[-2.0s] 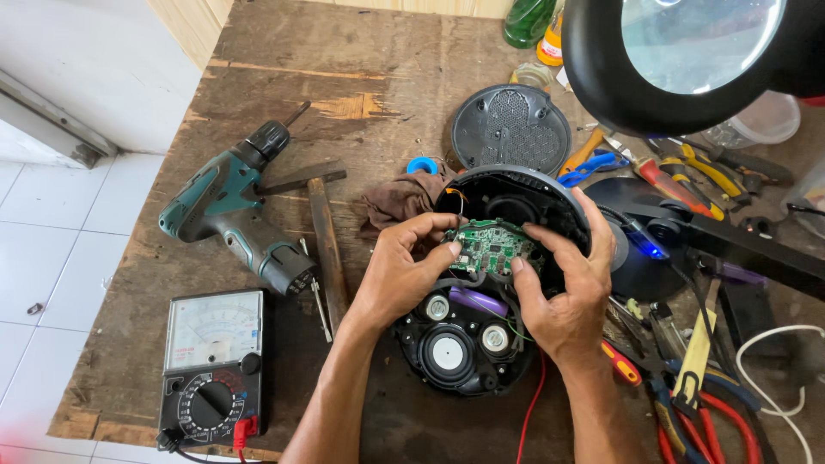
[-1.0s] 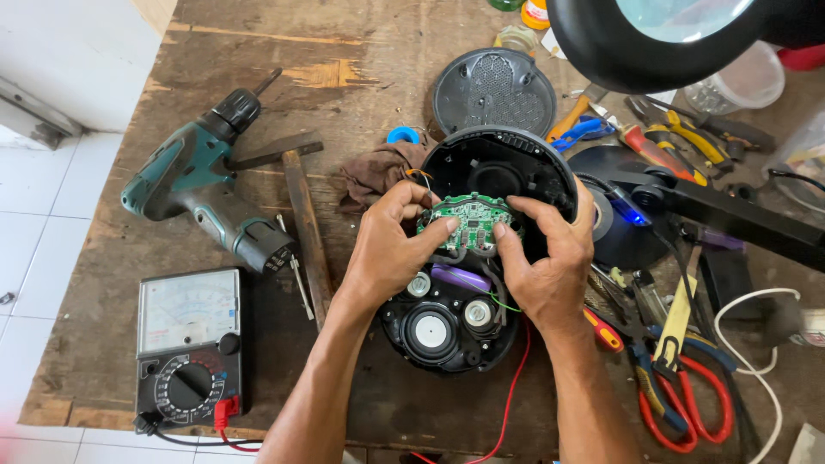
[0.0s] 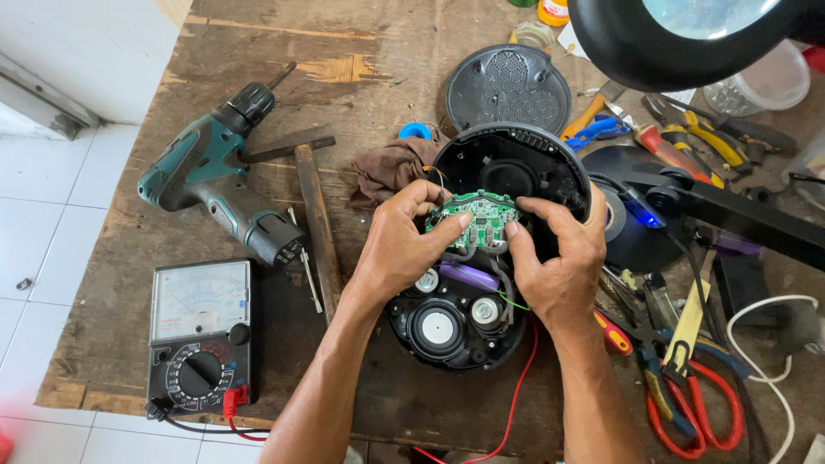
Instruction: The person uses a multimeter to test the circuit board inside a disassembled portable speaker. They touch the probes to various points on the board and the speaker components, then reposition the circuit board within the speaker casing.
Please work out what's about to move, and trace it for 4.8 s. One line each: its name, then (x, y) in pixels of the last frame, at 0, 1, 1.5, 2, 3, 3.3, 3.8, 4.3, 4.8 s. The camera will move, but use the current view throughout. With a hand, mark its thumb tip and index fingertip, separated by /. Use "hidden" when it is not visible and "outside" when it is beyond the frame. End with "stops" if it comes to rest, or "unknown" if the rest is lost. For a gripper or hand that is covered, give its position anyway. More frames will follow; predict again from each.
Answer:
left hand: (461, 219)/(455, 204) (453, 205)/(459, 197) (445, 203)/(456, 189) (446, 218)/(457, 192) (452, 221)/(459, 203) (453, 221)/(457, 205) (454, 217)/(462, 204) (448, 222)/(462, 206) (440, 215)/(460, 202)

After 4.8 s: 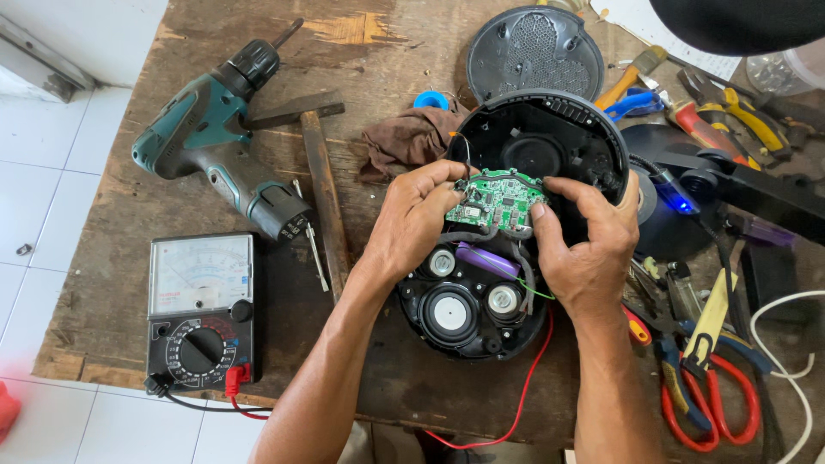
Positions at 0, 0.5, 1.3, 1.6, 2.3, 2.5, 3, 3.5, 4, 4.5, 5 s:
left hand: (456, 193)/(479, 180) (456, 201)/(474, 177) (466, 200)/(481, 177) (464, 203)/(480, 183) (462, 199)/(476, 192) (467, 196)/(480, 187) (475, 189)/(484, 180) (472, 179)/(479, 171) (478, 189)/(482, 174) stops

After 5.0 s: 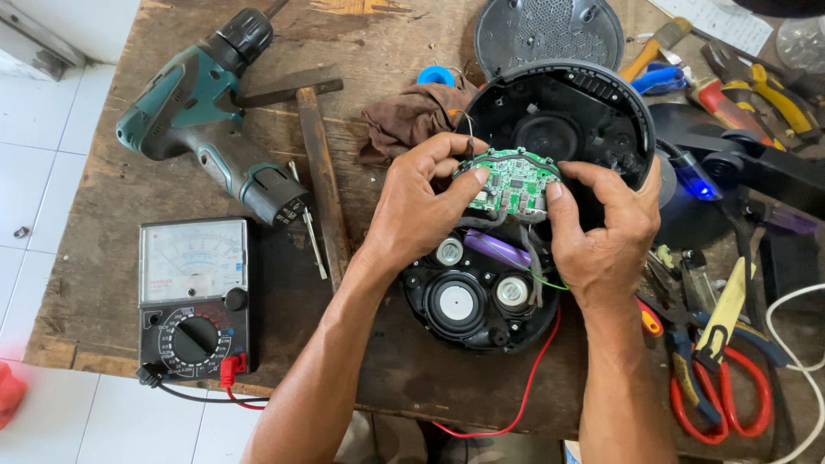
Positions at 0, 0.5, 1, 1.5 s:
right hand: (550, 180)/(559, 164) (550, 183)/(561, 167) (550, 180)/(561, 164) (699, 316)/(685, 298)

